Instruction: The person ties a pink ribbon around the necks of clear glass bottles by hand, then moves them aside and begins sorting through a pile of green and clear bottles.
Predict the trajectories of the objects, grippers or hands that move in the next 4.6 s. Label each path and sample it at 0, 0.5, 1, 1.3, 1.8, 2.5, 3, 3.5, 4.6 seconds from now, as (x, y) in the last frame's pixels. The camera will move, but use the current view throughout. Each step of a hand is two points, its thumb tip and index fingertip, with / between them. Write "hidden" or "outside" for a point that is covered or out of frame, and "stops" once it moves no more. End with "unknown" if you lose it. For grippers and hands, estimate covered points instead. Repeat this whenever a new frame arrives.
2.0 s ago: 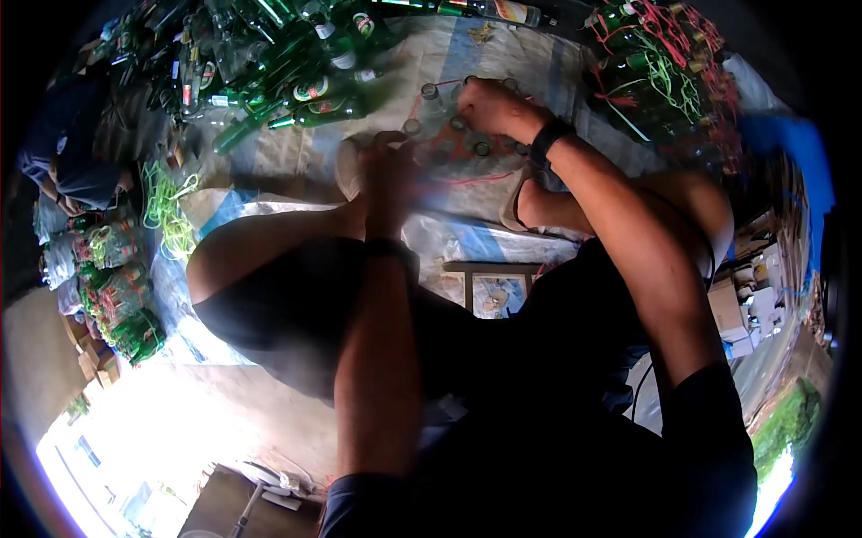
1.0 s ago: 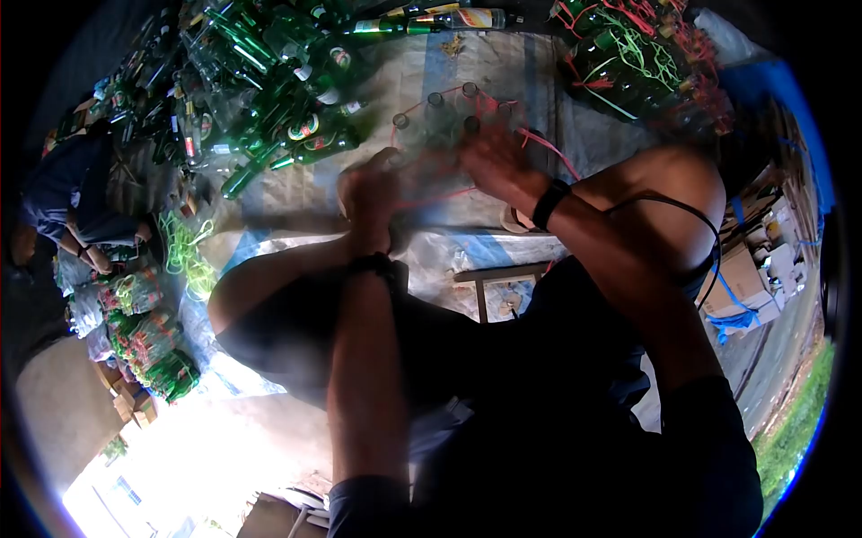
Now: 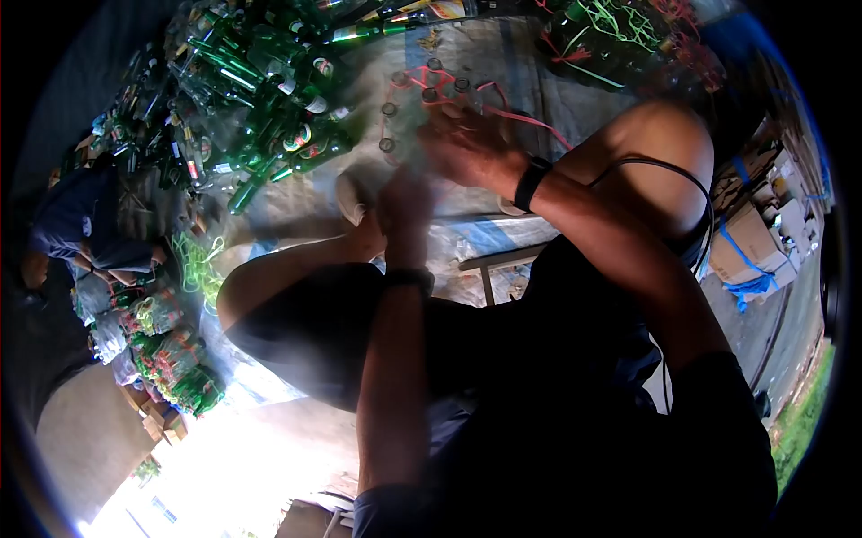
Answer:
pink ribbon: (451, 182) (446, 186) (443, 186) (441, 184) (433, 184) (420, 209) (428, 217) (435, 205) (433, 186)
left hand: (428, 172)/(419, 165) (429, 176)/(414, 169) (420, 168)/(411, 170) (416, 153)/(407, 155) (408, 151)/(402, 157) (406, 157)/(396, 157) (394, 166)/(395, 172) (400, 169)/(400, 168) (407, 164)/(405, 176)
right hand: (436, 145)/(433, 134) (439, 143)/(432, 135) (436, 144)/(430, 134) (437, 143)/(425, 132) (436, 147)/(420, 130) (426, 148)/(431, 134) (433, 142)/(432, 137) (428, 144)/(429, 137) (418, 167)/(408, 163)

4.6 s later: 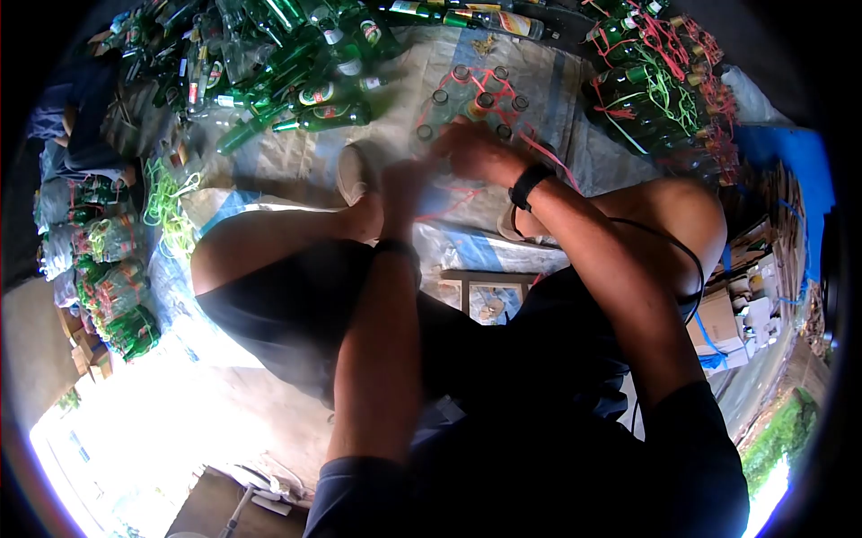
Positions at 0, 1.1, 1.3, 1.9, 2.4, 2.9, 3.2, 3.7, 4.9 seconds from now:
pink ribbon: (458, 190) (459, 193) (461, 193) (475, 211) stops
left hand: (433, 158)/(424, 169) (438, 154)/(431, 163) (445, 167)/(441, 162) (440, 154)/(445, 155) (454, 164)/(457, 165) (462, 169)/(467, 166) (463, 169)/(468, 165) (463, 170)/(468, 167) (453, 165)/(458, 161)
right hand: (447, 166)/(437, 158) (450, 166)/(440, 146) (449, 164)/(444, 148) (470, 143)/(476, 137) (484, 149)/(490, 142) (497, 144)/(496, 126) (494, 130)/(489, 115) (504, 124)/(497, 116) (490, 136)/(491, 128)

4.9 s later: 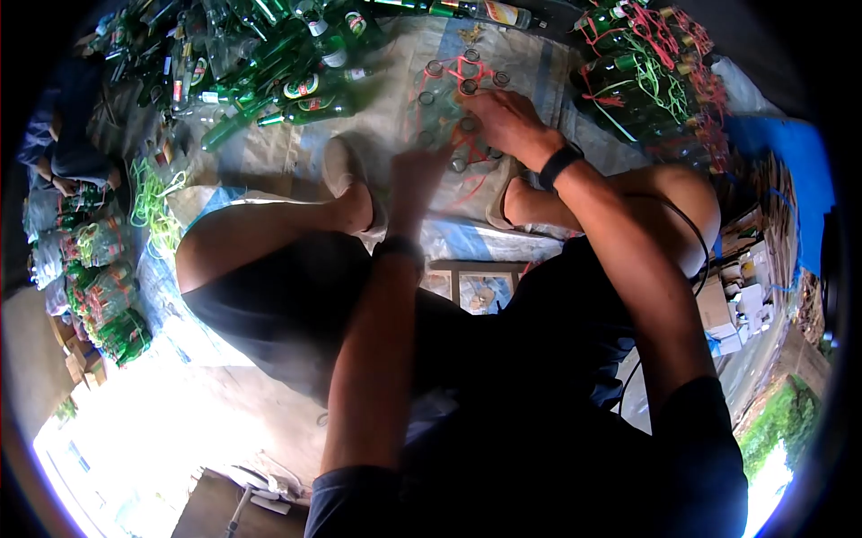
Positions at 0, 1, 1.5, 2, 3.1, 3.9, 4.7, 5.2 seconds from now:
bundle of clear glass bottles: (465, 114) (463, 117) (463, 115) (462, 116) (450, 128) (451, 124) stops
pink ribbon: (465, 195) (471, 186) (469, 186) (469, 185) (470, 200) (467, 191) (448, 187) (446, 194)
left hand: (440, 154)/(445, 150) (433, 144)/(421, 118) (436, 149)/(435, 127) (433, 148)/(433, 129) (459, 171)/(456, 166) (463, 157)/(449, 157) (447, 148)/(442, 149) (443, 152)/(436, 152)
right hand: (477, 124)/(479, 116) (479, 144)/(474, 117) (487, 156)/(482, 134) (499, 156)/(488, 143) (479, 155)/(475, 140) (474, 145)/(469, 130) (471, 153)/(461, 130) (471, 141)/(468, 129)

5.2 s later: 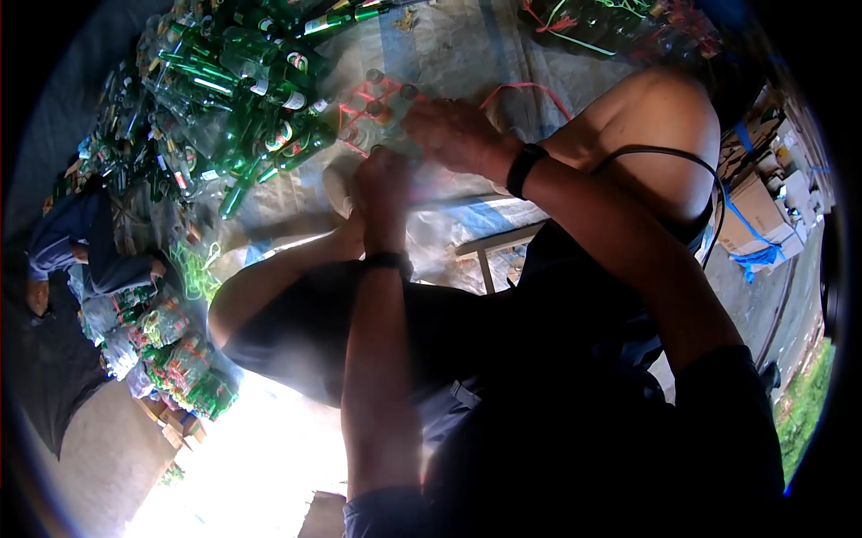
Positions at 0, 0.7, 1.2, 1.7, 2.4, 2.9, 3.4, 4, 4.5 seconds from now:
left hand: (404, 152)/(400, 154) (406, 176)/(401, 173) (403, 166)/(401, 171) (403, 158)/(403, 171) (404, 154)/(399, 170) (407, 154)/(402, 169) (410, 152)/(409, 166) stops
right hand: (422, 132)/(413, 123) (418, 134)/(414, 128) (421, 137)/(403, 134) (407, 152)/(402, 154) (417, 153)/(409, 158) (405, 145)/(397, 137) (401, 143)/(404, 141) (406, 149)/(400, 147) (412, 141)/(415, 132)

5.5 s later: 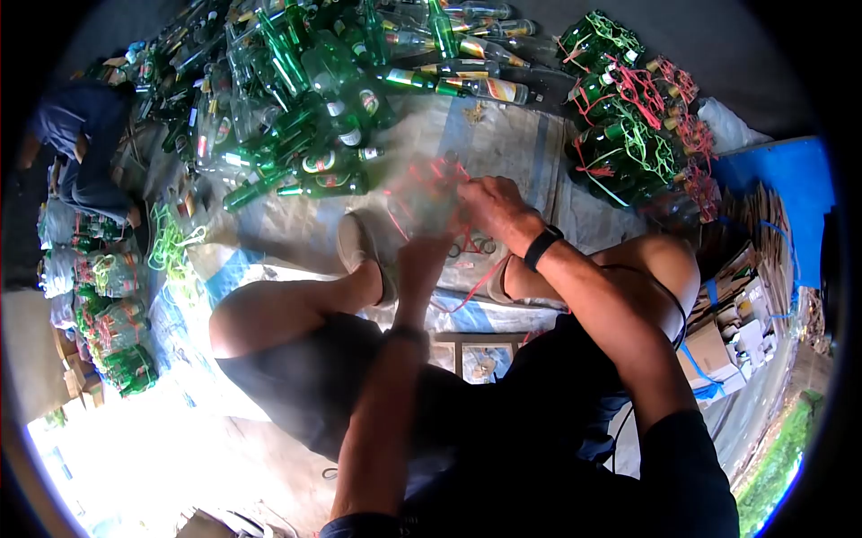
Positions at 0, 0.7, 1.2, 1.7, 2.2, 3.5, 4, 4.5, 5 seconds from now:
pink ribbon: (461, 303) (458, 303) (456, 304) (456, 309) (450, 310) (438, 286) (428, 277) (418, 258) (414, 252)
left hand: (449, 239)/(441, 242) (449, 245)/(429, 249) (443, 239)/(429, 254) (443, 242)/(430, 255) (435, 247)/(426, 253) (418, 234)/(412, 234) (422, 230)/(417, 231) (429, 207)/(422, 205) (433, 208)/(426, 203)
right hand: (460, 206)/(464, 200) (462, 213)/(465, 206) (471, 198)/(476, 197) (483, 192)/(484, 183) (473, 202)/(488, 178) (450, 236)/(457, 213) stops

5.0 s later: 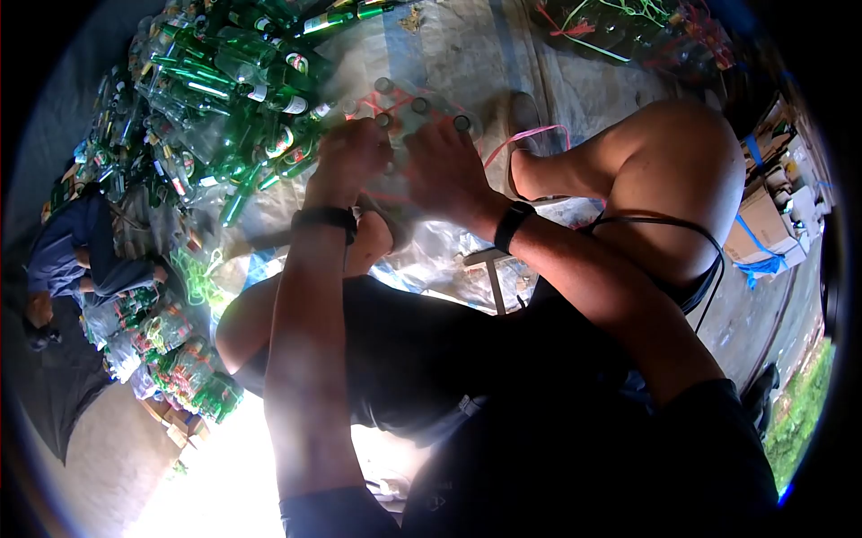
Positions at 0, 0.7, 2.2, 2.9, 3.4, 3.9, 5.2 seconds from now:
bundle of clear glass bottles: (403, 140) (402, 143) (404, 144) (390, 163) (402, 155) (406, 152) (395, 158)
pink ribbon: (391, 198) (407, 220) (462, 216) (473, 217) (453, 219) stops
left hand: (390, 144)/(382, 141) (377, 158)/(368, 158) (403, 178)/(404, 176) (414, 179)/(414, 178) (417, 180)/(414, 177) (406, 181)/(411, 186) (400, 179)/(404, 181)
right hand: (417, 172)/(416, 146) (416, 175)/(416, 143) (448, 114)/(443, 93) (423, 107)/(400, 95) (415, 168)/(412, 167) (416, 172)/(424, 171) (403, 166)/(408, 156)

